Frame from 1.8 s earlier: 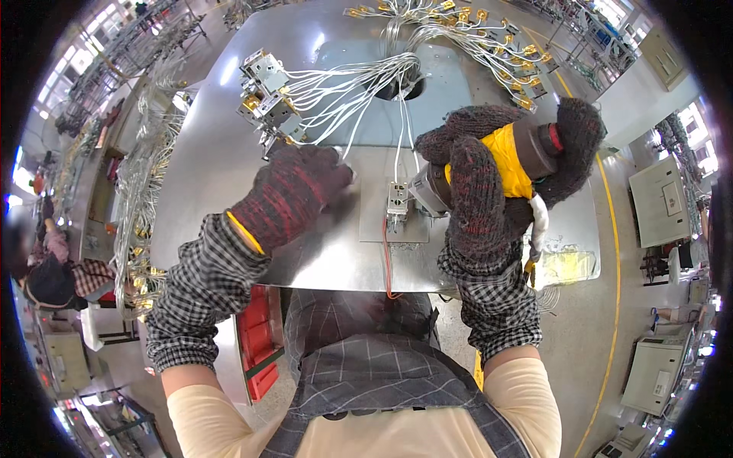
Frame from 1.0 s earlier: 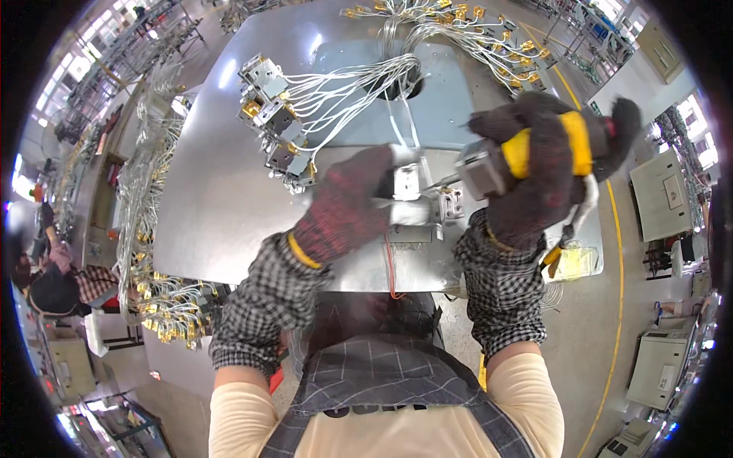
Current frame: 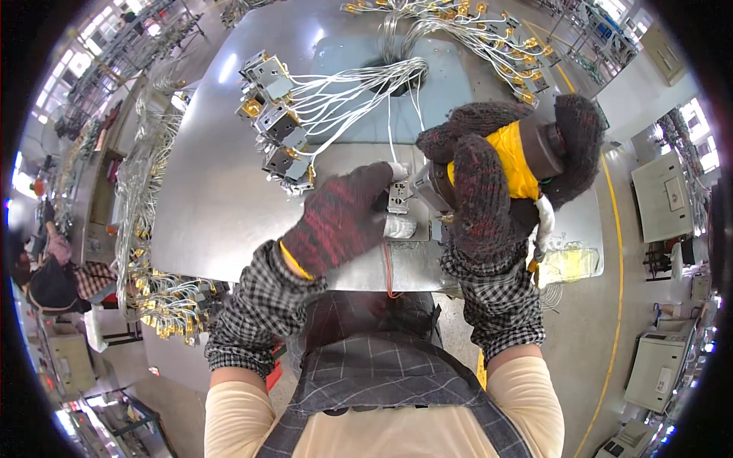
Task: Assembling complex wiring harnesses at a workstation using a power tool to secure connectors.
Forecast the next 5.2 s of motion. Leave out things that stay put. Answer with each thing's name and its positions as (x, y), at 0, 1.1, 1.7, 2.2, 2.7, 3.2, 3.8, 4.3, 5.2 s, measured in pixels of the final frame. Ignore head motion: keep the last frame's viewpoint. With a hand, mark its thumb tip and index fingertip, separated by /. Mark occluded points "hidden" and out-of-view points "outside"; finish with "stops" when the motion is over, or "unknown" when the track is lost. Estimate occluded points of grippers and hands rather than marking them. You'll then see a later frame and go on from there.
power screwdriver wrapped in yellow tape: (498, 164) (491, 161) (494, 158) (490, 166) (480, 151) (534, 144) (517, 155) (444, 152) (442, 153)
metal thermostat with white lead: (399, 197) (393, 201) (393, 201) (393, 201) (393, 201) (436, 199) (427, 209) stops
metal thermostat with white lead: hidden hidden hidden hidden (328, 175) (411, 194) (401, 190) hidden hidden
left hand: (412, 234)/(394, 180) (323, 171)/(319, 119) (252, 83)/(250, 71) (281, 125)/(273, 86) (334, 195)/(341, 141) (421, 227)/(419, 162) (411, 231)/(392, 175) (344, 214)/(351, 184) (349, 234)/(348, 194)
right hand: (472, 137)/(556, 88) (450, 135)/(556, 81) (459, 139)/(563, 90) (463, 136)/(567, 92) (451, 128)/(545, 72) (528, 118)/(598, 79) (524, 132)/(603, 99) (402, 142)/(477, 76) (425, 152)/(462, 99)

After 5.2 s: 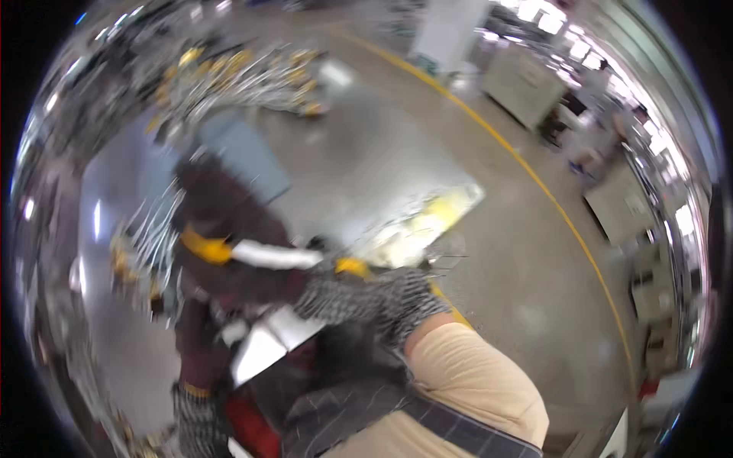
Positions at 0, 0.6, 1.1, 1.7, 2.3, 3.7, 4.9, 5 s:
power screwdriver wrapped in yellow tape: (212, 246) (245, 214) (260, 214) (252, 217) (242, 226) (242, 221) (236, 228) (244, 225)
metal thermostat with white lead: hidden hidden hidden (183, 316) (191, 306) (227, 305) stops
left hand: (237, 330)/(216, 300) (274, 301)/(234, 265) (239, 304)/(197, 258) (139, 282)/(134, 257) (224, 323)/(196, 277) (209, 319)/(183, 284) (270, 296)/(234, 262) (270, 297)/(234, 263)
right hand: (202, 254)/(197, 195) (220, 213)/(266, 100) (234, 212)/(277, 123) (217, 206)/(266, 117) (205, 222)/(256, 117) (211, 219)/(255, 117) (205, 218)/(251, 106) (211, 216)/(255, 108)

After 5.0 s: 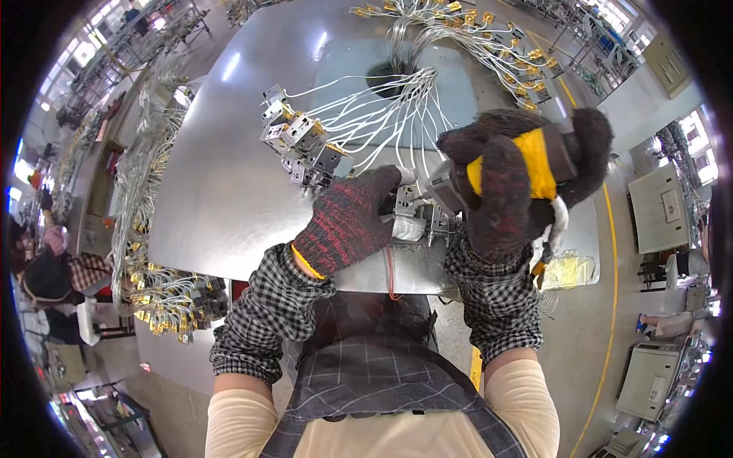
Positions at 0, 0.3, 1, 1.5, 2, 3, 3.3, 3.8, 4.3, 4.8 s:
power screwdriver wrapped in yellow tape: (508, 168) (504, 168) (497, 167) (500, 167) (524, 157) (505, 169) stops
metal thermostat with white lead: (407, 200) (399, 203) (399, 203) (399, 203) (403, 207) (424, 210) stops
metal thermostat with white lead: hidden hidden (323, 196) (321, 178) (375, 209) (406, 199) stops
metal thermostat with white lead: hidden hidden hidden hidden hidden hidden hidden (340, 186) (353, 191) (366, 195)
metal thermostat with white lead: (275, 95) (275, 95) (266, 78) (268, 95) (268, 95) (268, 95) (268, 95) (268, 95) (268, 95) hidden
left hand: (418, 232)/(402, 178) (409, 224)/(392, 170) (262, 81)/(266, 54) (333, 207)/(339, 155) (385, 235)/(388, 180) (405, 223)/(403, 180) (361, 178)/(364, 124) (318, 131)/(333, 118) (342, 198)/(366, 155) (322, 177)/(332, 166)
right hand: (487, 136)/(581, 100) (482, 138)/(581, 104) (470, 135)/(575, 94) (471, 140)/(575, 102) (512, 139)/(582, 97) (486, 150)/(574, 102) (473, 154)/(549, 103) (479, 140)/(582, 111) (514, 137)/(576, 109) (473, 143)/(571, 112)

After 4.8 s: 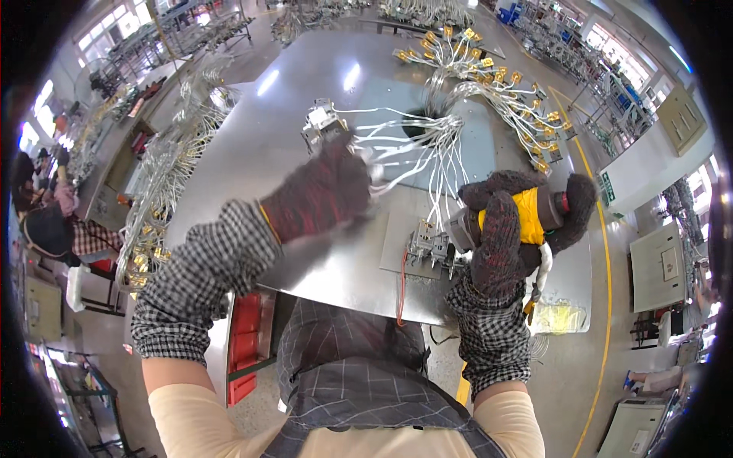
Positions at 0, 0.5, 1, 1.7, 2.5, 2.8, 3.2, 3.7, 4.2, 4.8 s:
power screwdriver wrapped in yellow tape: (513, 218) (515, 214) (536, 208) (531, 215) (497, 209) (532, 211) (532, 203) (533, 195) (537, 205) (559, 212)
metal thermostat with white lead: (423, 238) (423, 238) (423, 244) (440, 253) hidden hidden hidden hidden hidden hidden
metal thermostat with white lead: (390, 227) (399, 232) (400, 235) (421, 234) (413, 239) hidden hidden hidden hidden hidden
metal thermostat with white lead: hidden hidden hidden hidden hidden hidden (432, 187) (417, 200) (401, 222) (432, 236)
left hand: (353, 204)/(363, 195) (394, 254)/(402, 216) (402, 251)/(419, 209) (428, 262)/(425, 209) (363, 209)/(365, 166) (402, 190)/(408, 179) (422, 203)/(435, 171) (419, 226)/(419, 184) (399, 237)/(410, 209) (442, 277)/(446, 216)
right hand: (495, 192)/(576, 173) (499, 189)/(569, 165) (535, 204)/(592, 155) (541, 194)/(606, 170) (483, 201)/(540, 164) (521, 190)/(568, 170) (519, 182)/(520, 169) (515, 179)/(549, 162) (530, 189)/(556, 173) (573, 191)/(608, 170)

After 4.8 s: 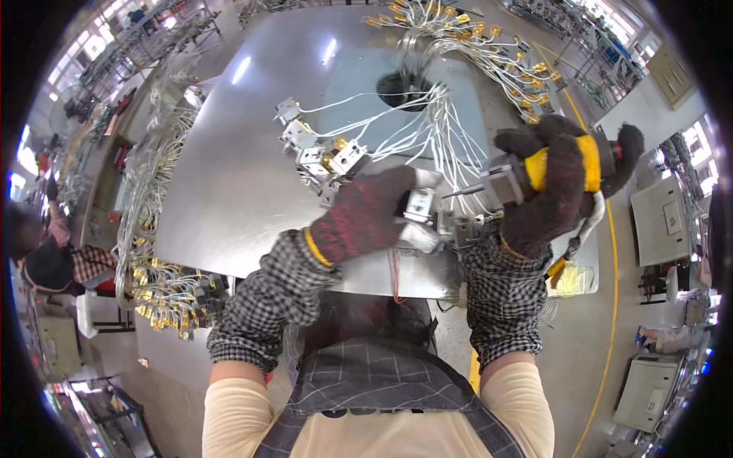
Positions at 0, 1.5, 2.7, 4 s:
power screwdriver wrapped in yellow tape: (555, 167) (493, 175) (515, 167) (464, 177)
left hand: (434, 248)/(432, 181) (418, 236)/(401, 188) (409, 208)/(411, 155) (418, 244)/(409, 190)
right hand: (570, 143)/(607, 118) (524, 159)/(547, 109) (497, 153)/(512, 133) (483, 169)/(447, 157)

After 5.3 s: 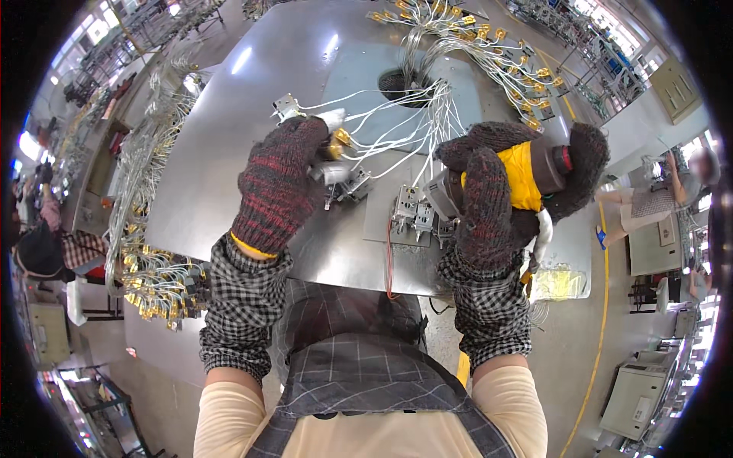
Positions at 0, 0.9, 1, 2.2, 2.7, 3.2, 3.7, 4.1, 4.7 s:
power screwdriver wrapped in yellow tape: (504, 179) (515, 183) (514, 183) (513, 190) (510, 188) (560, 173) (561, 174) (535, 173) (506, 182)
metal thermostat with white lead: (405, 204) (405, 204) (405, 204) (405, 204) (405, 204) (427, 213) (454, 213) (426, 214) (426, 214)
metal thermostat with white lead: (355, 183) (355, 183) (355, 183) (358, 179) (374, 215) (392, 197) (430, 201) (400, 202) (408, 203)
left hand: (325, 165)/(333, 120) (333, 160)/(363, 131) (331, 160)/(361, 131) (360, 175)/(371, 153) (360, 237)/(380, 188) (407, 235)/(406, 176) (429, 225)/(427, 175) (413, 231)/(403, 180) (418, 234)/(404, 179)
right hand: (475, 158)/(454, 140) (489, 160)/(583, 134) (488, 159)/(584, 134) (485, 164)/(587, 139) (472, 168)/(525, 128) (563, 148)/(606, 134) (575, 151)/(624, 133) (540, 152)/(607, 133) (490, 153)/(584, 125)

